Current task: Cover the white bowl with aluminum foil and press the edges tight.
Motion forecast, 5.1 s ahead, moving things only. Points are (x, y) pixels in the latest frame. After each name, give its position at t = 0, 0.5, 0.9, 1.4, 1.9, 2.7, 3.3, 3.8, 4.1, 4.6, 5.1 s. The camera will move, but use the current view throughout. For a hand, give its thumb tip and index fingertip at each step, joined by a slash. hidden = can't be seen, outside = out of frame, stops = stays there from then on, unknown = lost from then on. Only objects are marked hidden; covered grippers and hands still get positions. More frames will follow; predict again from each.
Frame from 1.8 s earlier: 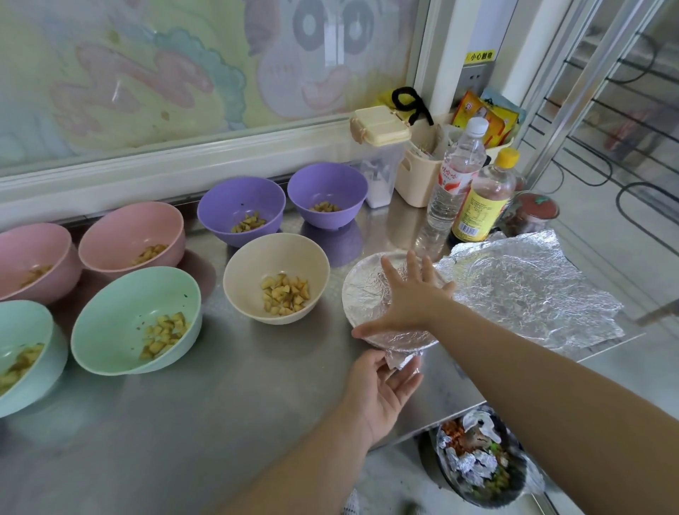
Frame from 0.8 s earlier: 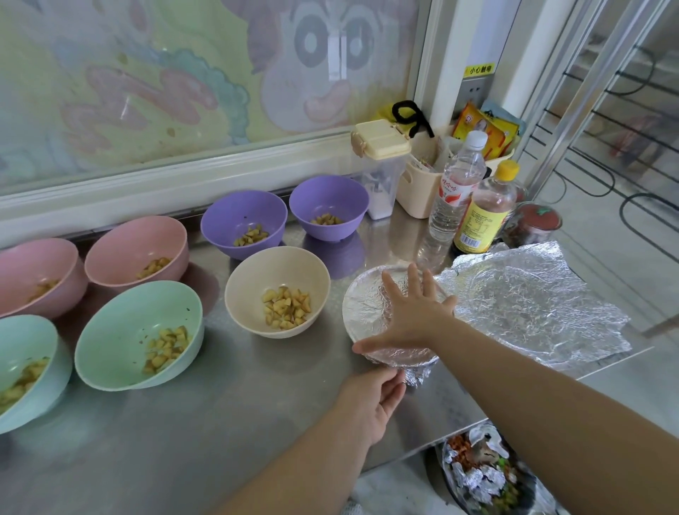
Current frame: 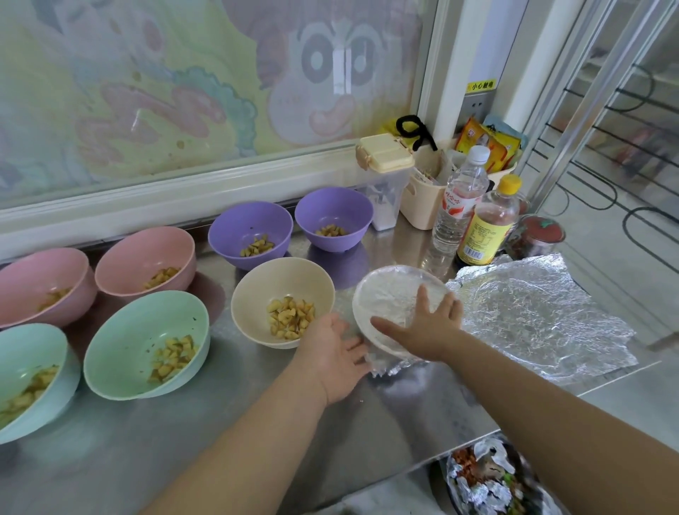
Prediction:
left hand: (346, 318)/(364, 322) (370, 346)/(362, 324) (358, 354)/(354, 330) (346, 368)/(351, 350) (372, 372)/(353, 345) (363, 342)/(353, 340) (363, 336)/(355, 326) (358, 337)/(366, 314) (354, 322)/(375, 306) (347, 283)/(363, 298) (352, 340)/(368, 323)
right hand: (368, 325)/(424, 286) (358, 325)/(398, 259) (349, 324)/(391, 260) (356, 335)/(384, 264) (357, 336)/(384, 264) (358, 338)/(385, 265) (358, 338)/(385, 264) (358, 338)/(385, 264) (357, 338)/(385, 264) (348, 322)/(396, 265) (347, 340)/(375, 269)

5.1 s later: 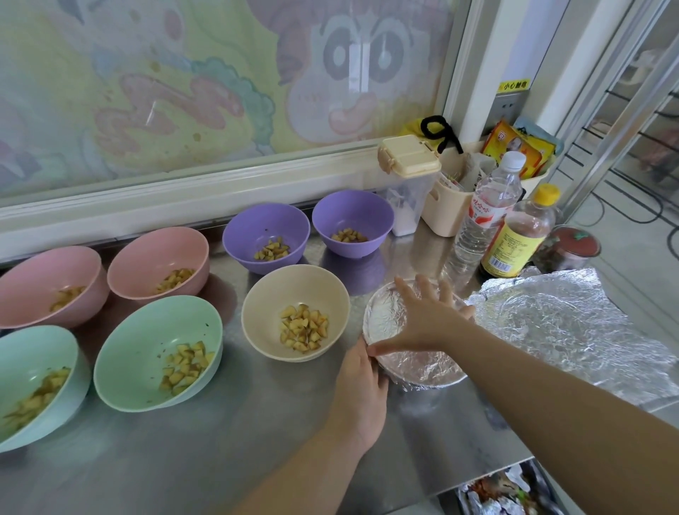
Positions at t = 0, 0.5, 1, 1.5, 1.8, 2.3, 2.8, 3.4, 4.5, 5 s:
left hand: (371, 355)/(388, 337) (358, 323)/(382, 318) (374, 346)/(396, 350) (349, 331)/(367, 325) (378, 376)/(382, 347) (388, 371)/(383, 371) (390, 369)/(384, 368) (391, 386)/(394, 382) (384, 359)/(408, 351) (352, 338)/(366, 328)
right hand: (366, 356)/(396, 278) (364, 350)/(399, 279) (372, 354)/(398, 278) (368, 335)/(413, 277) (374, 354)/(399, 276) (376, 356)/(399, 280) (374, 357)/(399, 280) (376, 357)/(399, 280) (372, 356)/(403, 281) (377, 347)/(413, 271)

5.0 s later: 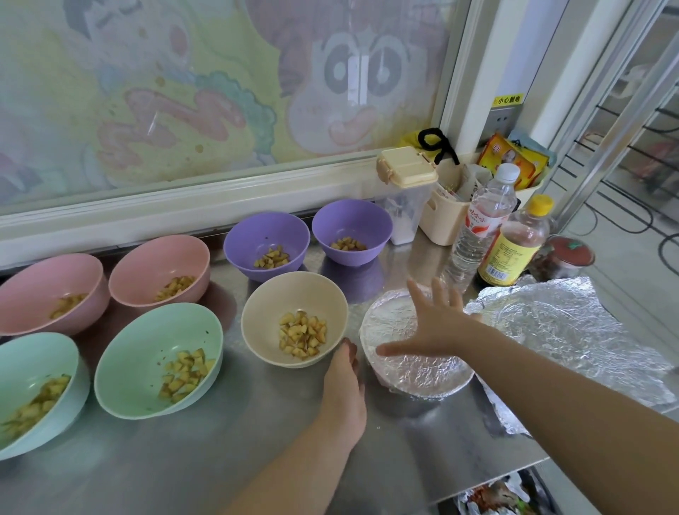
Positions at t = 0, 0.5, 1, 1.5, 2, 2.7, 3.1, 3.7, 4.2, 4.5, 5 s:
foil-covered white bowl: (417, 343) (421, 342) (426, 343) (430, 345) (430, 349) (430, 354) (430, 354) (428, 358) stops
left hand: (351, 345)/(365, 335) (365, 339)/(374, 332) (359, 319)/(381, 310) (376, 307)/(381, 302) (378, 306)/(395, 302) (375, 311)/(388, 309) (373, 316)/(389, 309) (377, 318)/(389, 320) (360, 319)/(376, 320) (358, 331)/(390, 327) (362, 345)/(388, 344)
right hand: (376, 354)/(411, 279) (372, 359)/(402, 286) (384, 331)/(422, 284) (424, 295)/(420, 295) (423, 299)/(428, 312) (427, 299)/(436, 322) (408, 298)/(407, 307) (435, 307)/(425, 321) (404, 318)/(419, 286) (380, 344)/(399, 296) (379, 362)/(401, 288)

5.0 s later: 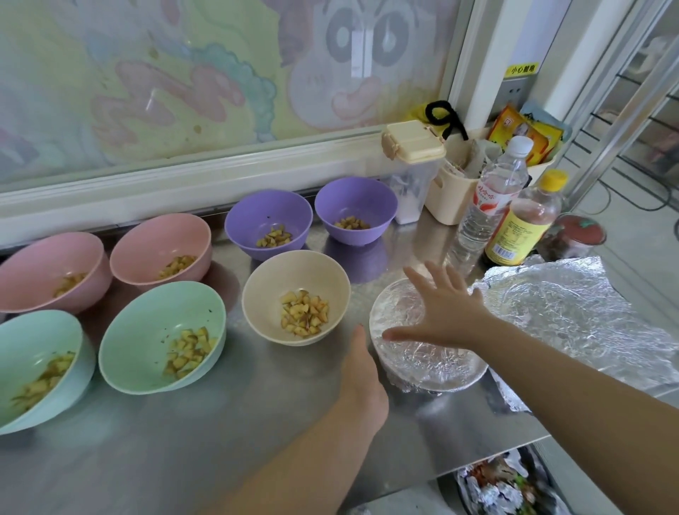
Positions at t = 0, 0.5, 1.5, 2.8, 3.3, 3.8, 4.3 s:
left hand: (366, 323)/(392, 322) (363, 327)/(377, 320) (389, 369)/(383, 365) (378, 369)/(382, 366) (402, 375)/(385, 375) (372, 347)/(365, 340) (366, 318)/(394, 304)
right hand: (383, 341)/(406, 267) (382, 324)/(418, 261) (378, 349)/(393, 271) (375, 349)/(393, 271) (376, 349)/(393, 270) (374, 351)/(394, 271) (372, 345)/(401, 271)

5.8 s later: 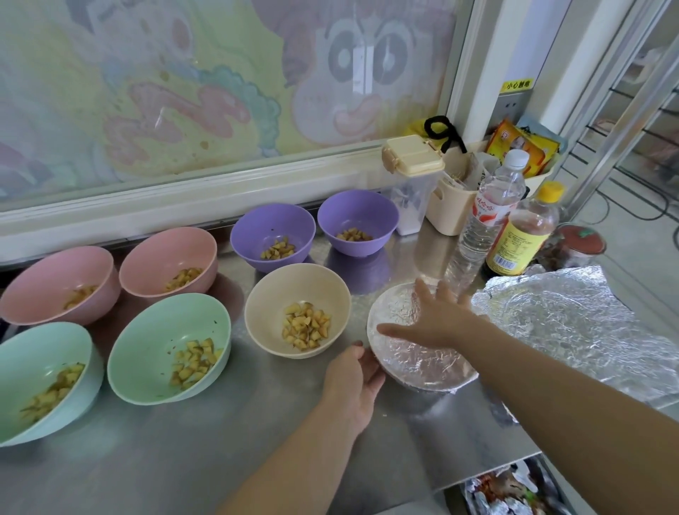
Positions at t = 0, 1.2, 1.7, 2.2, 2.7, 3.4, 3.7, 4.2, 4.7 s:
foil-covered white bowl: (423, 336) (420, 328) (414, 321) (414, 321) (414, 320) (414, 320) (414, 321) (416, 317) (421, 316)
left hand: (367, 358)/(375, 348) (367, 323)/(391, 310) (381, 371)/(379, 367) (410, 393)/(399, 384) (402, 378)/(401, 379) (391, 367)/(396, 367) (365, 322)/(386, 349) (373, 338)/(388, 338) (374, 337)/(391, 339)
right hand: (376, 330)/(417, 278) (378, 351)/(418, 280) (373, 347)/(412, 275) (374, 348)/(410, 278) (374, 349)/(411, 278) (373, 348)/(412, 278) (373, 345)/(413, 277) (382, 349)/(410, 281) (401, 361)/(406, 365)

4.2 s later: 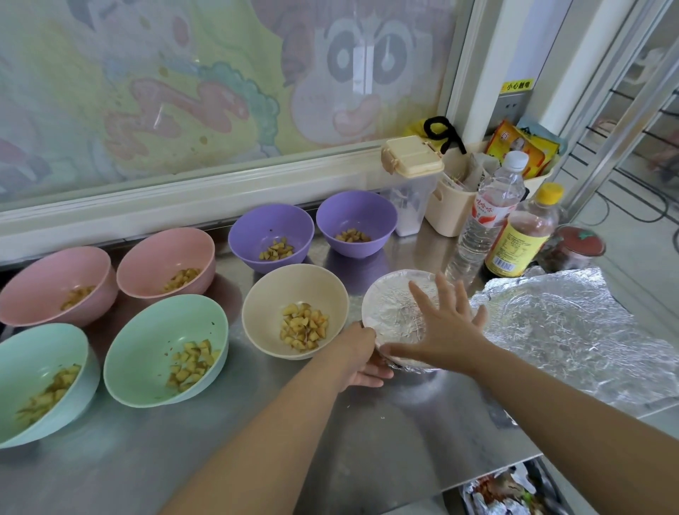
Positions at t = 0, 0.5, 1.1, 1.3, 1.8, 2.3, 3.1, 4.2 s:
foil-covered white bowl: (415, 319) (419, 318) (421, 318) (421, 319) (422, 319) (419, 319) (419, 314) (408, 302)
left hand: (371, 340)/(386, 340) (372, 339)/(390, 341) (371, 336)/(380, 336) (370, 334)/(377, 334) (371, 335)/(377, 334) (376, 335)/(381, 334) (380, 339)/(380, 327) (384, 330)/(392, 316)
right hand: (381, 351)/(408, 282) (400, 363)/(404, 367) (391, 364)/(399, 362) (389, 362)/(399, 363) (383, 356)/(398, 364) (403, 366)/(407, 340) (419, 361)/(421, 364) (410, 347)/(406, 342)

